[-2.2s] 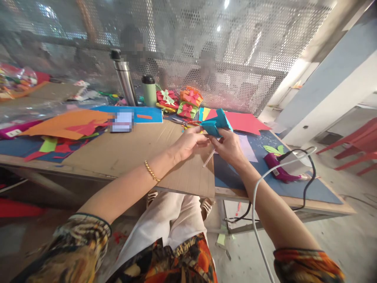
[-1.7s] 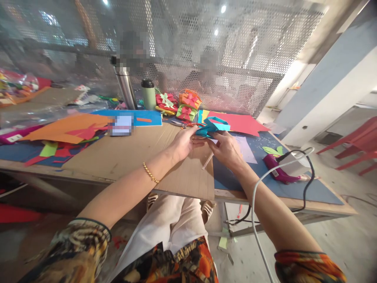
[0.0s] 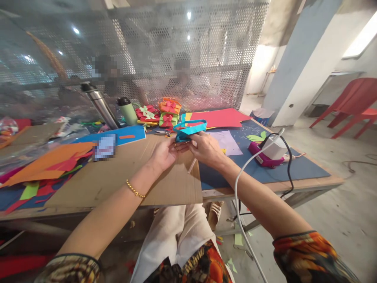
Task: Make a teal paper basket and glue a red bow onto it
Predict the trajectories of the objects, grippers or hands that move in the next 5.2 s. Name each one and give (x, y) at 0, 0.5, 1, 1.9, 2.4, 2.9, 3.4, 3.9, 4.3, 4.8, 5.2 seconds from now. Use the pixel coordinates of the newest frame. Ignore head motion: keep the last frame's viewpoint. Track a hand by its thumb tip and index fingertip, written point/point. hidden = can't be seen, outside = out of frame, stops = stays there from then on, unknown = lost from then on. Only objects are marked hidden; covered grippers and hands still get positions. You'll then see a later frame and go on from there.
teal paper basket: (190, 130) (191, 131) (191, 131) (182, 135) (186, 137) (188, 142) (188, 141) (183, 137) (187, 136) (190, 146) (191, 150)
left hand: (177, 137)/(182, 136) (177, 138)/(182, 139) (179, 131)/(185, 136) (182, 135)/(181, 134) (187, 139)/(186, 138) (188, 143)/(188, 141) (184, 142)/(187, 139) (183, 139)/(183, 135) (182, 135)/(186, 134) (189, 145)/(188, 141) (190, 150)/(189, 145)
right hand: (191, 143)/(187, 141) (192, 143)/(188, 144) (193, 140)/(191, 143) (200, 130)/(195, 129) (195, 141)/(193, 137) (185, 145)/(187, 140) (184, 146)/(188, 143) (184, 146)/(186, 138) (185, 137)/(190, 135) (200, 120)/(201, 128) (190, 137)/(187, 139)

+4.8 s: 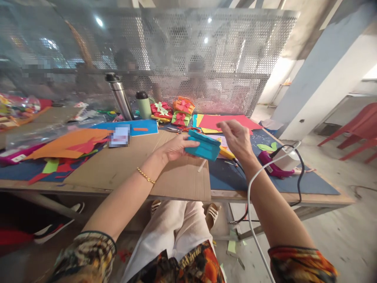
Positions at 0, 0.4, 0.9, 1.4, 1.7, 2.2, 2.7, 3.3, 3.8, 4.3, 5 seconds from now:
left hand: (203, 144)/(201, 140) (204, 149)/(202, 144) (203, 152)/(204, 144) (202, 156)/(202, 147) (203, 156)/(205, 147) (204, 155)/(205, 148) (206, 158)/(206, 149) (204, 134)/(205, 144) (199, 131)/(200, 138) (199, 133)/(201, 139) (198, 135)/(199, 139)
right hand: (217, 122)/(215, 130) (204, 137)/(200, 138) (204, 138)/(203, 142) (203, 143)/(203, 144) (204, 143)/(204, 144) (205, 143)/(205, 143) (205, 144)/(210, 142) (206, 146)/(204, 146) (209, 142)/(208, 142) stops

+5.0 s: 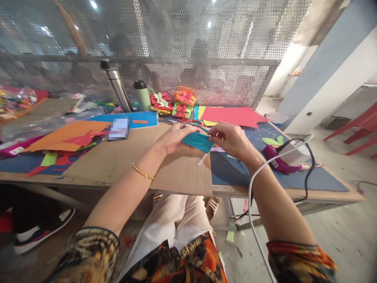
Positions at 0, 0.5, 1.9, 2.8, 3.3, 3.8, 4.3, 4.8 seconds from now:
teal paper basket: (198, 141) (195, 138) (202, 146) (198, 138) (198, 138) (196, 134) stops
left hand: (199, 128)/(201, 132) (194, 119)/(198, 127) (206, 132)/(203, 136) (197, 114)/(194, 130) (196, 111)/(193, 129) (187, 106)/(188, 124) (186, 106)/(189, 123) (188, 104)/(190, 123)
right hand: (211, 137)/(208, 137) (208, 134)/(203, 136) (206, 125)/(220, 134) (213, 119)/(212, 131) (213, 124)/(217, 133) (214, 122)/(213, 127) (215, 117)/(210, 126) (204, 123)/(209, 133)

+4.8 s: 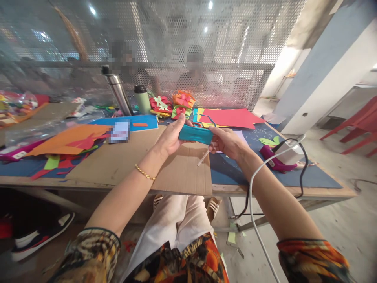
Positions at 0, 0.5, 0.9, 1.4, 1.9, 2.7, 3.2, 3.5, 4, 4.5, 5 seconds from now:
teal paper basket: (196, 134) (197, 137) (197, 137) (191, 126) (195, 131) (201, 127) (203, 129) (202, 130) (191, 123) stops
left hand: (188, 108)/(190, 126) (198, 127)/(193, 127) (199, 126)/(193, 127) (184, 116)/(186, 117) (189, 121)/(193, 122) (192, 120)/(201, 120) (192, 122)/(201, 121) (192, 122)/(200, 121) (181, 115)/(190, 115) (180, 115)/(190, 114) (181, 115)/(193, 117)
right hand: (203, 125)/(208, 134) (203, 129)/(205, 136) (200, 126)/(203, 138) (197, 133)/(199, 128) (194, 138)/(206, 110) (189, 139)/(198, 135) (185, 145)/(191, 140) (184, 148)/(189, 142) (207, 125)/(211, 119) (205, 132)/(204, 123) (205, 130)/(201, 129)

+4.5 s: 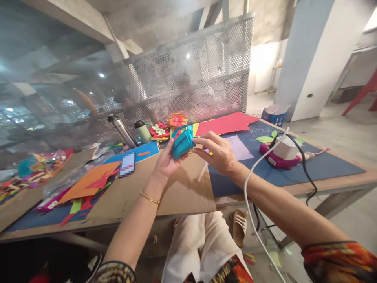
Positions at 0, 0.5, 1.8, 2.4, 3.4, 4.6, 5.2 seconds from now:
teal paper basket: (183, 141) (184, 142) (190, 129) (192, 129) (188, 132) (195, 136) (189, 134)
left hand: (173, 138)/(183, 134) (174, 138)/(185, 136) (182, 140)/(178, 144) (178, 139)/(177, 143) (178, 139)/(174, 144) (183, 142)/(181, 149) (177, 141)/(174, 146)
right hand: (192, 150)/(190, 143) (193, 148)/(190, 148) (204, 132)/(207, 135) (205, 130)/(209, 133) (201, 133)/(206, 136) (194, 144)/(208, 126) (199, 131)/(202, 135)

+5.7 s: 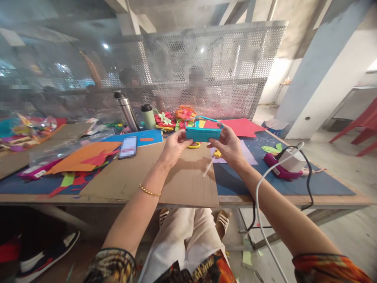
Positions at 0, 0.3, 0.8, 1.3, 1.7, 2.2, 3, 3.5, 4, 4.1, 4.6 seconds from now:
teal paper basket: (203, 134) (204, 135) (206, 145) (204, 146) (204, 148) (204, 150) (203, 150) (203, 142) (204, 145) stops
left hand: (197, 140)/(192, 134) (194, 141)/(192, 136) (198, 147)/(199, 141) (200, 148)/(203, 142) (203, 148)/(204, 145) (203, 143)/(203, 143) (201, 140)/(199, 145) (198, 135)/(195, 139) (199, 137)/(196, 142) stops
right hand: (206, 140)/(214, 125) (210, 136)/(213, 131) (216, 133)/(213, 134) (206, 143)/(201, 138) (206, 143)/(201, 141) (205, 144)/(199, 144) (212, 139)/(203, 138) (208, 136)/(206, 141) (207, 141)/(210, 142) stops

